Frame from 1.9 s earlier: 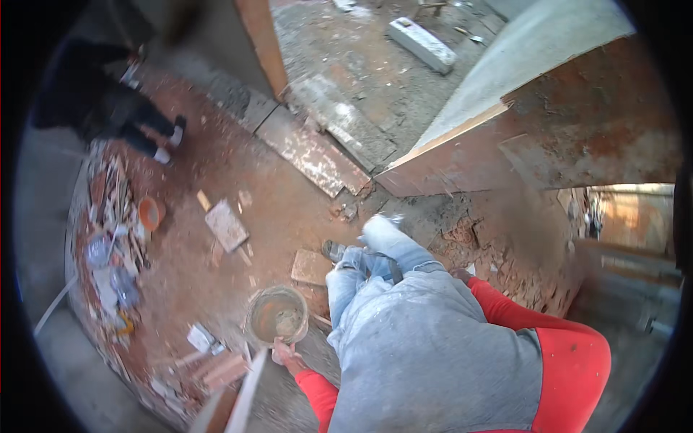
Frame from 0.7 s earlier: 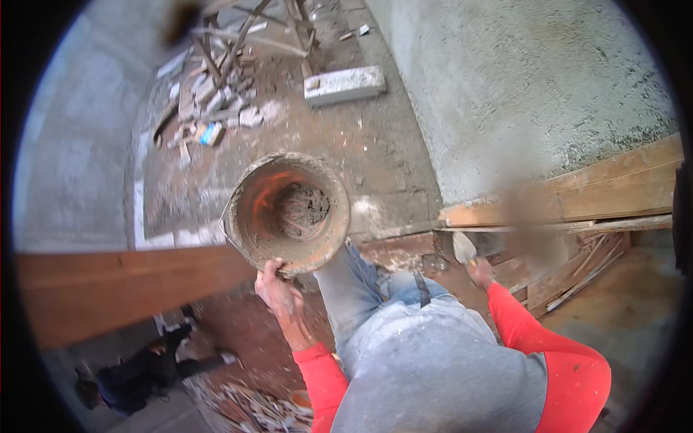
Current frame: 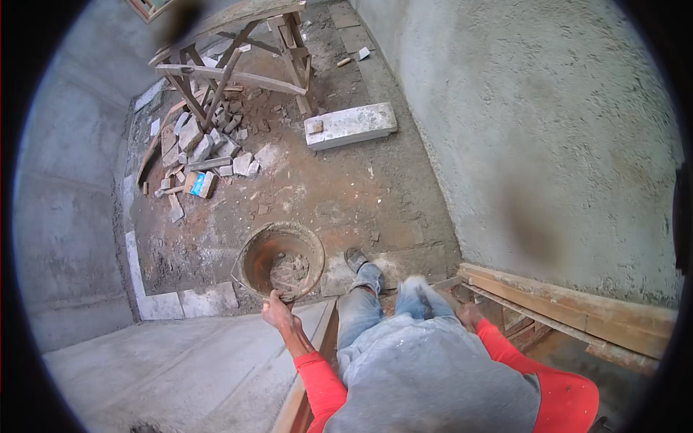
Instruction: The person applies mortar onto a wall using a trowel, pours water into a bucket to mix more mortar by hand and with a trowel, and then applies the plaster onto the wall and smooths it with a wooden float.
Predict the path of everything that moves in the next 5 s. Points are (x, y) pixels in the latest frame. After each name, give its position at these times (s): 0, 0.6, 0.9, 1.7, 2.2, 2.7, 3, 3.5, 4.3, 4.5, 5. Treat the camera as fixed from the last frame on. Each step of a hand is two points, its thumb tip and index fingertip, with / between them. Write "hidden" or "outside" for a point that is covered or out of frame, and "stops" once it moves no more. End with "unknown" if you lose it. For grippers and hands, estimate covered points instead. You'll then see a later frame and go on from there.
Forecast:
mortar bucket: (280, 262) (286, 169) (308, 121) (361, 141) (376, 174) (379, 172) (378, 171) (380, 170) (375, 167) stops
wooden-handled trowel: (463, 297) (445, 223) (432, 183) (384, 251) (410, 270) (428, 269) (443, 267) (440, 238) (407, 258) (427, 246) (393, 248)
left hand: (277, 291)/(276, 292) (269, 189)/(268, 189) (288, 128)/(286, 128) (347, 128)/(344, 130) (365, 162)/(365, 162) (373, 158)/(370, 153) (374, 156)/(372, 149) (376, 157)/(376, 152) (368, 153)/(369, 148) (367, 153)/(368, 149) (371, 147)/(371, 149)
right hand: (455, 314)/(461, 314) (433, 280)/(439, 288) (429, 194)/(433, 200) (370, 249)/(366, 251) (405, 263)/(402, 266) (421, 261)/(423, 266) (426, 260)/(433, 267) (424, 245)/(430, 248) (400, 252)/(402, 257) (404, 244)/(408, 249) (388, 251)/(385, 250)

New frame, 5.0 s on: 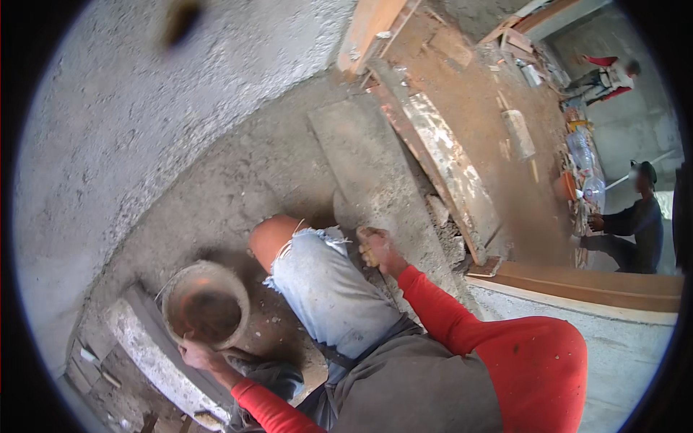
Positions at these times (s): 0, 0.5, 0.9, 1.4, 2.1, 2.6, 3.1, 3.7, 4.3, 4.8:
mortar bucket: (206, 306) (211, 309) (212, 310) (202, 293) (199, 236) (200, 234) (192, 250) (181, 252) stops
wooden-handled trowel: (351, 220) (336, 177) (319, 176) (284, 165) (293, 158) (298, 136) (292, 131) (257, 174) (277, 161) (232, 194)
left hand: (184, 336)/(187, 331) (191, 338)/(188, 334) (196, 339)/(191, 336) (183, 318)/(172, 310) (176, 251)/(167, 239) (178, 248)/(170, 236) (174, 272)/(163, 261) (166, 251)/(150, 238) stops
right hand: (361, 229)/(360, 233) (337, 205)/(341, 204) (321, 201)/(328, 203) (295, 180)/(301, 177) (310, 187)/(318, 185) (313, 161)/(321, 148) (291, 167)/(301, 157) (270, 187)/(274, 177) (285, 206)/(284, 191) (255, 226)/(253, 209)

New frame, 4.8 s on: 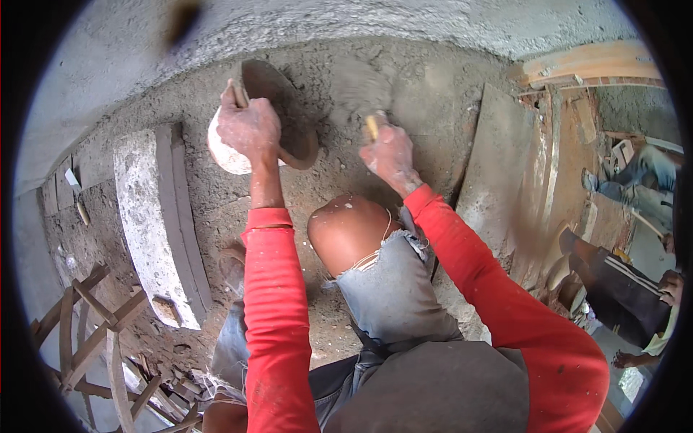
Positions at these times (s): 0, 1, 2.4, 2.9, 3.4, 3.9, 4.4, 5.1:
mortar bucket: (265, 117) (259, 115) (258, 117) (258, 117) (255, 117) (248, 121) (255, 118) (220, 157)
wooden-handled trowel: (362, 95) (305, 118) (397, 131) (310, 117) (364, 82) (326, 84) (371, 122) (388, 100)
left hand: (253, 103)/(234, 82) (258, 103)/(235, 84) (258, 103)/(236, 84) (257, 104)/(235, 83) (254, 104)/(234, 84) (258, 104)/(237, 80) (262, 102)/(238, 85) (193, 183)/(177, 161)
right hand: (364, 143)/(372, 125) (341, 148)/(345, 139) (383, 163)/(386, 155) (339, 155)/(341, 145) (388, 121)/(398, 111) (333, 109)/(339, 96) (375, 155)/(380, 145) (394, 140)/(401, 127)

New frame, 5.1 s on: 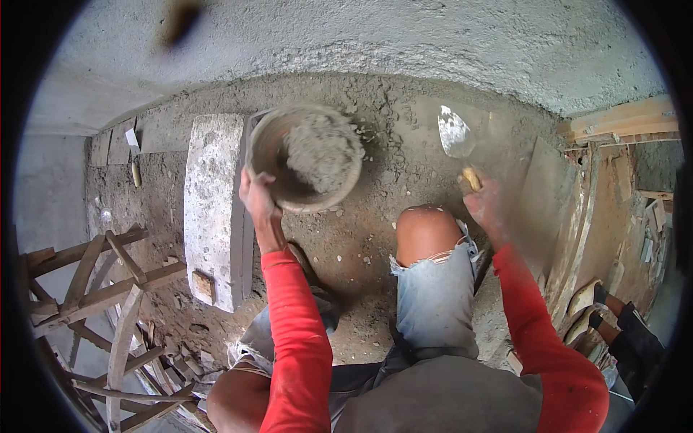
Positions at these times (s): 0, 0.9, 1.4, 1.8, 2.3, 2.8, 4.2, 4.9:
mortar bucket: (305, 158) (294, 173) (294, 173) (294, 173) (294, 173) (275, 213) (280, 209) (280, 206)
wooden-handled trowel: (458, 141) (433, 137) (443, 131) (431, 141) (431, 176) (404, 189) (353, 114) (317, 106)
left hand: (273, 174)/(261, 151) (194, 186)/(190, 182) (225, 241)/(229, 237) (231, 225)/(223, 236) (264, 206)/(263, 206) (253, 247)/(255, 248) (234, 224)/(241, 216) (231, 217)/(243, 208)
right hand: (458, 176)/(465, 166) (430, 129)/(432, 138) (440, 124)/(443, 133) (434, 149)/(435, 152) (453, 190)/(455, 187) (429, 191)/(433, 183) (368, 112)/(380, 106) (353, 114)/(361, 108)

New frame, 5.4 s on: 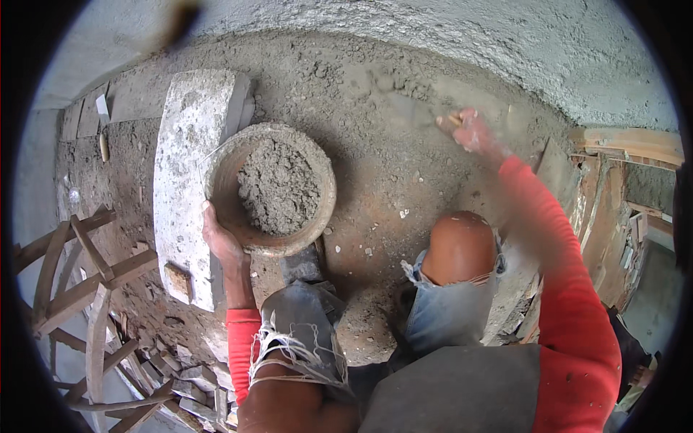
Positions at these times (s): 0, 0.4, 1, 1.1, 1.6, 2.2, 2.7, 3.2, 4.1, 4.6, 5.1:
wooden-handled trowel: (417, 114) (409, 80) (334, 91) (337, 80) (305, 66) (271, 49) (340, 97) (254, 64) (210, 64) (290, 63) (278, 88)
left hand: (207, 205)/(217, 191) (207, 205)/(217, 193) (212, 197)/(219, 187) (212, 199)/(219, 190) (215, 207)/(227, 200) (214, 207)/(228, 198) (214, 210)/(231, 210) (217, 213)/(230, 225) (219, 213)/(234, 227) (218, 210)/(234, 224) (213, 209)/(228, 225)
right hand: (437, 135)/(448, 139) (424, 80)/(439, 79) (388, 92)/(399, 84) (383, 98)/(396, 90) (314, 63)/(336, 55) (299, 57)/(315, 50) (337, 88)/(343, 94) (259, 65)/(272, 72) (206, 60)/(219, 66) (293, 62)/(302, 77) (293, 84)/(303, 99)

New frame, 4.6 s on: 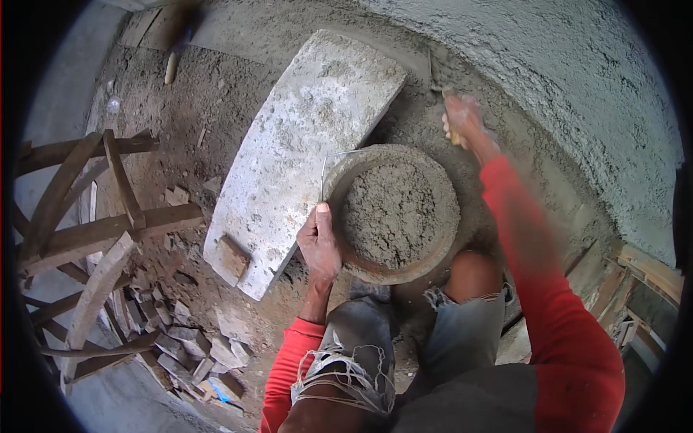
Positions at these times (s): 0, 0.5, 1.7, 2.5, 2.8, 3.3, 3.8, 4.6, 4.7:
mortar bucket: (390, 213) (381, 211) (366, 204) (369, 207) (374, 208) (365, 206) (365, 205) (368, 199) (371, 201)
wooden-handled trowel: (436, 82) (421, 104) (528, 178) (426, 73) (515, 146) (513, 168) (499, 200) (541, 148) (542, 149)
left hand: (320, 205)/(329, 225) (314, 202)/(321, 223) (298, 200)/(310, 193) (300, 200)/(315, 199) (304, 201)/(318, 210) (296, 200)/(310, 198) (297, 198)/(311, 197) (305, 194)/(316, 208) (305, 194)/(316, 210)
right hand: (440, 84)/(443, 103) (437, 108)/(438, 127) (536, 193)/(526, 201) (429, 86)/(427, 97) (509, 151)/(502, 162) (509, 181)/(503, 192) (519, 217)/(520, 213) (555, 182)/(564, 166) (555, 186)/(562, 169)

